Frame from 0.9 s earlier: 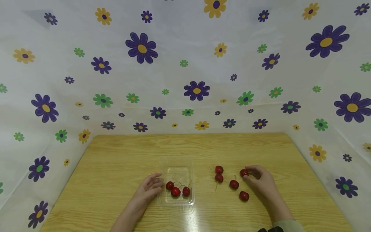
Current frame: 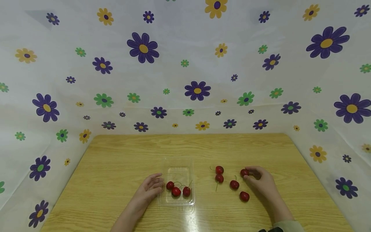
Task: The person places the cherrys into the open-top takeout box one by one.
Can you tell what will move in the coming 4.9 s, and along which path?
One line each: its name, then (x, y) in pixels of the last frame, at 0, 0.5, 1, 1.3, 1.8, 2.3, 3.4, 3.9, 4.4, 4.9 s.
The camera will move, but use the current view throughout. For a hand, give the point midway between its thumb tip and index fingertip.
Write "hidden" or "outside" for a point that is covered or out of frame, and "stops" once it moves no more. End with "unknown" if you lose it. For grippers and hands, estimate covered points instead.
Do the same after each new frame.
red cherry: (245, 173) (241, 171) (231, 170) (222, 170) (207, 168) (193, 171) (181, 181) (179, 183) stops
right hand: (243, 171) (240, 169) (231, 168) (222, 166) (208, 165) (193, 169) (181, 179) stops

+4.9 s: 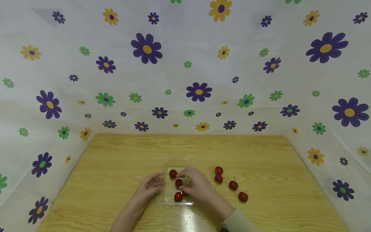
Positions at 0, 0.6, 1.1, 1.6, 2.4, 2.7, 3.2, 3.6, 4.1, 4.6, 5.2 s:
right hand: (180, 180) (186, 174) (199, 171) (211, 171) (227, 175) (231, 176) (236, 181) (240, 186) (240, 191) stops

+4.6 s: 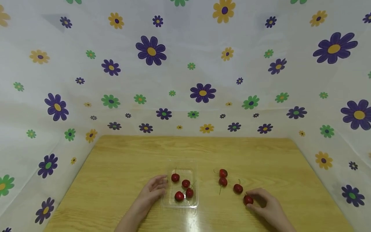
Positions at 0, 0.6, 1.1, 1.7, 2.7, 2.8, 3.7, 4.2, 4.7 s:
red cherry: (248, 200) (248, 199) (246, 196) (235, 189) (213, 182) (211, 181) (190, 180) (181, 185) (179, 187)
right hand: (244, 196) (245, 195) (242, 192) (232, 186) (212, 180) (209, 179) (189, 179) (180, 182) (178, 185)

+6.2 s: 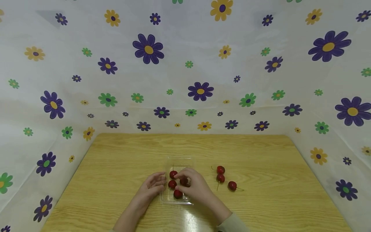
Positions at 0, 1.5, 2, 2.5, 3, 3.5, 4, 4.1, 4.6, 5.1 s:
right hand: (177, 180) (211, 173) (221, 173) (225, 175) (232, 179) (232, 182) stops

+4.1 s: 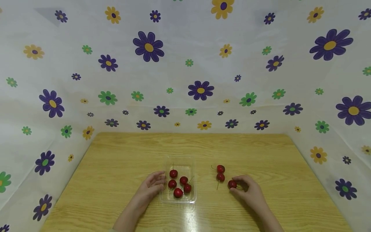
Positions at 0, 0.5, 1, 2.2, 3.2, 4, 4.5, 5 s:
red cherry: (232, 184) (232, 184) (231, 183) (210, 177) (191, 175) (180, 172) (178, 177) (176, 178)
right hand: (230, 182) (231, 182) (229, 180) (210, 175) (191, 172) (179, 171) (178, 176) (178, 176)

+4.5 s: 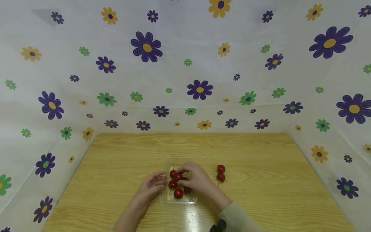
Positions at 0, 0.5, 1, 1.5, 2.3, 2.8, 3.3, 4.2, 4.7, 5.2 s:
right hand: (178, 176) (178, 176) (178, 175) (179, 172) (189, 166) (198, 164) (208, 164) (222, 162) (223, 165) (222, 165)

